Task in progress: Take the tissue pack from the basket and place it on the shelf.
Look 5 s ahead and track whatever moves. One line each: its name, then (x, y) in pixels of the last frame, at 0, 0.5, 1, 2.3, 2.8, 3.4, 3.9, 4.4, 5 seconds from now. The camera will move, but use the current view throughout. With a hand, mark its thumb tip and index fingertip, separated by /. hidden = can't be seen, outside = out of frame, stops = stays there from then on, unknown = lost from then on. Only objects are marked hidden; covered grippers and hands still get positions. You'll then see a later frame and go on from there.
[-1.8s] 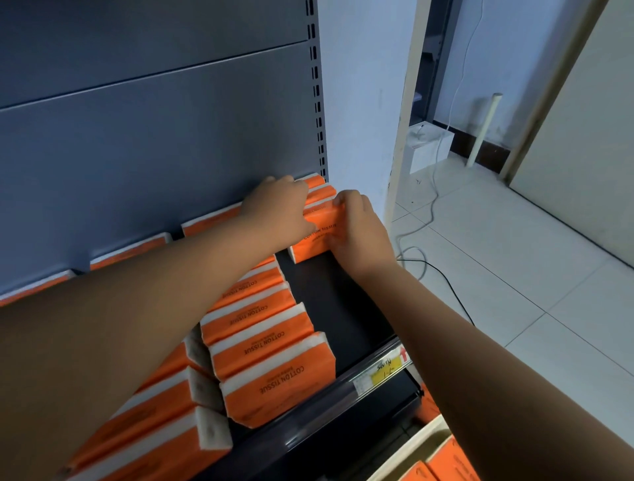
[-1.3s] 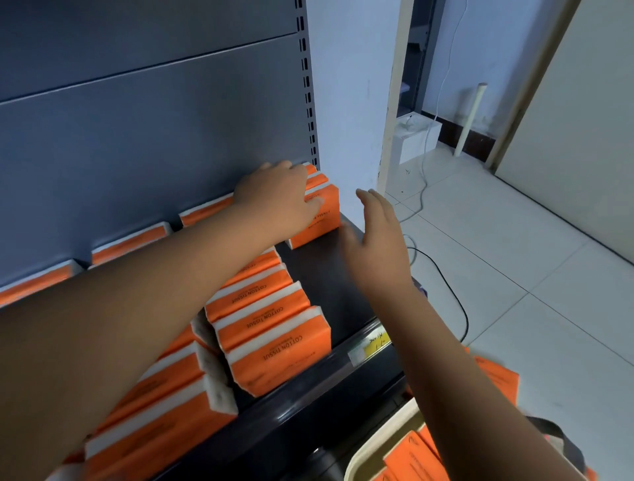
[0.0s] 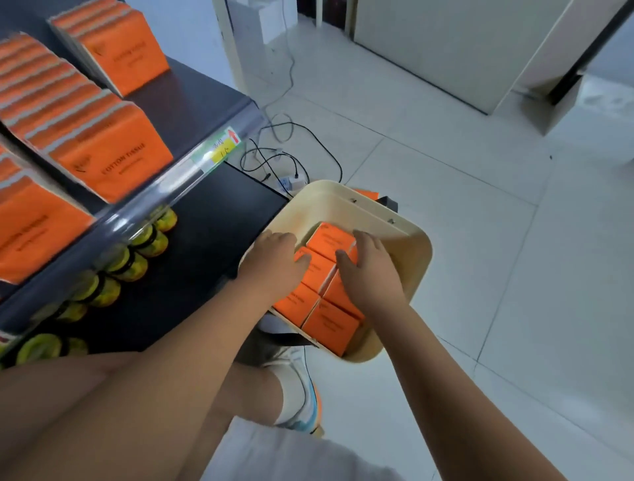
orange tissue pack: (314, 269) (314, 269) (304, 264) (280, 194) (213, 85) (146, 52) (134, 46) (130, 30) (130, 30)
orange tissue pack: (340, 294) (340, 294) (335, 269) (284, 119) outside outside (178, 28) (155, 44) (150, 56)
left hand: (309, 253)/(293, 248) (304, 274)/(306, 282) (298, 292)/(293, 286) (259, 191)/(264, 163) (185, 49)/(168, 33) (136, 60)/(116, 44) (96, 52)/(93, 30) (91, 28)/(116, 27) (140, 51)/(124, 31)
right hand: (341, 247)/(353, 230) (332, 277)/(330, 273) (312, 271)/(317, 271) (321, 151)/(319, 140) (266, 10)/outside (236, 36)/(234, 22) (219, 60)/(212, 43) (193, 55)/(174, 33) (178, 53)/(170, 33)

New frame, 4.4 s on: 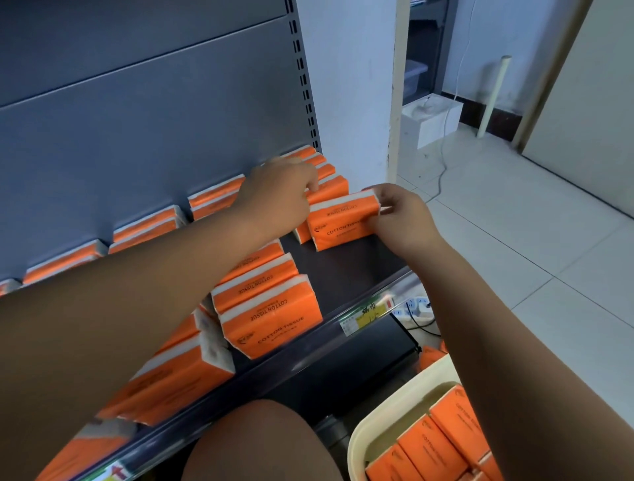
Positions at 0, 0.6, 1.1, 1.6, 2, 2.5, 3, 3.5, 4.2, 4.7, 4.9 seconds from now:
orange tissue pack: (344, 220) (333, 219) (326, 218) stops
orange tissue pack: (432, 449) (432, 449) (432, 449) (432, 449) (432, 449) (432, 449) (432, 449) (439, 458) (438, 460) (426, 449) (423, 433)
left hand: (293, 192)/(312, 190) (325, 213)/(317, 195) (351, 208)/(334, 183) (425, 302)/(396, 272) (498, 405)/(465, 378) (476, 466)/(452, 433) outside/(441, 472) (429, 456)/(429, 458) (431, 452)/(422, 449) (422, 466)/(436, 434) (414, 447)/(436, 417)
right hand: (372, 220)/(360, 197) (357, 212)/(354, 191) (379, 226)/(398, 202) (461, 311)/(477, 271) (548, 415)/(567, 365) outside/(555, 471) outside outside outside outside outside

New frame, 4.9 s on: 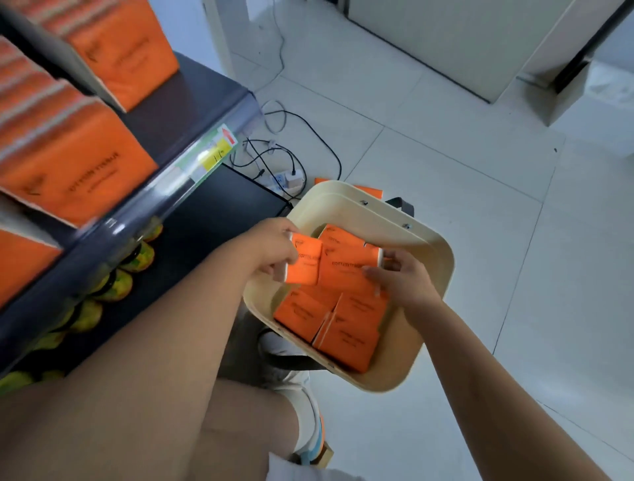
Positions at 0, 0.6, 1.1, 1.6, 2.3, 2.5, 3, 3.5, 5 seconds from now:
orange tissue pack: (304, 260) (225, 149) (225, 103) (214, 76) (208, 65) (200, 60) (178, 51) (191, 52) (167, 82)
orange tissue pack: (350, 268) (316, 120) outside (143, 9) (129, 26) (124, 29) stops
left hand: (292, 260)/(304, 234) (200, 147)/(208, 93) (177, 98)/(160, 38) (157, 75)/(143, 30) (148, 70)/(128, 7) (137, 69)/(118, 4) (111, 53)/(89, 2) (124, 58)/(105, 20) (288, 145)/(282, 123)
right hand: (363, 269)/(374, 257) (354, 142)/(348, 111) outside (195, 29)/outside (181, 44)/(164, 9) (186, 35)/outside outside/(183, 30) (185, 2)/(190, 30) (311, 177)/(312, 150)

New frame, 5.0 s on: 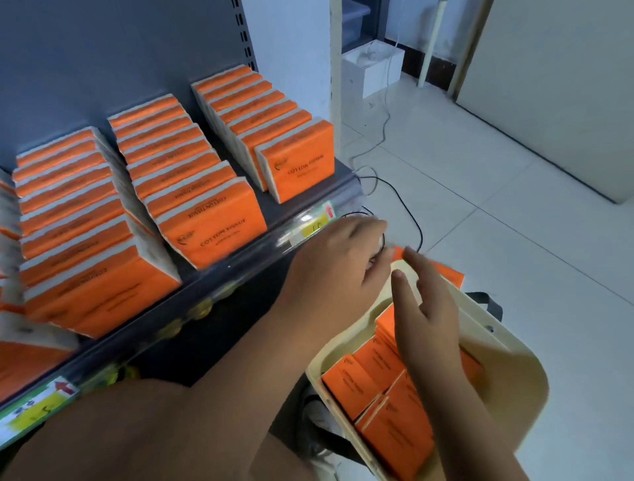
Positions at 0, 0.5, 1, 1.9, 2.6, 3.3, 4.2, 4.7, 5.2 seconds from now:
orange tissue pack: (398, 434) (398, 434) (391, 439) (395, 394) (385, 195) (303, 169) (310, 164) stops
orange tissue pack: (351, 386) (351, 386) (354, 398) (377, 359) (364, 278) (341, 272) (323, 263) (121, 175) outside
left hand: (387, 246)/(384, 222) (373, 356)/(363, 344) (363, 377)/(363, 377) (366, 361)/(371, 362) (365, 285)/(362, 261) (324, 256)/(328, 248) (328, 239)/(326, 213) (159, 126)/(67, 77) outside
right hand: (400, 273)/(406, 246) (433, 388)/(437, 377) (394, 412)/(396, 419) (413, 409)/(408, 393) (425, 211)/(410, 173) (335, 156)/(303, 132) (339, 192)/(332, 166) (215, 125)/(227, 122) outside

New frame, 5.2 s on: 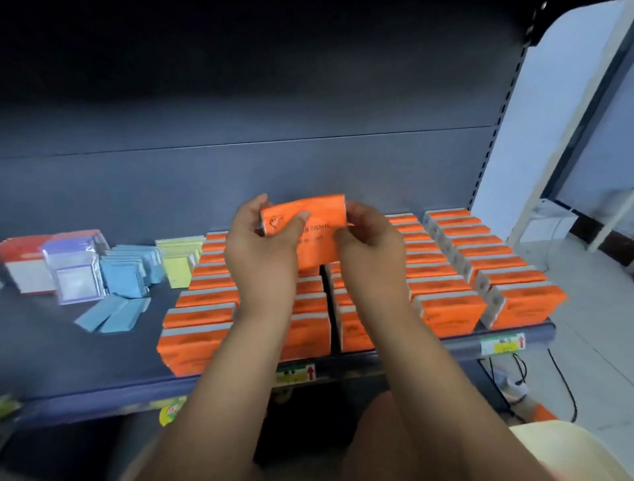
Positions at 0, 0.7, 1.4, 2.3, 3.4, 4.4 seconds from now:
orange tissue pack: (305, 231) (211, 204) (216, 215) (214, 209) stops
left hand: (306, 210)/(270, 199) (173, 169)/(200, 195) (186, 189)/(201, 205) (383, 229)/(364, 206) outside outside/(536, 479)
right hand: (339, 233)/(333, 206) (240, 208)/(230, 207) (234, 222)/(234, 217) (388, 253)/(399, 230) outside outside

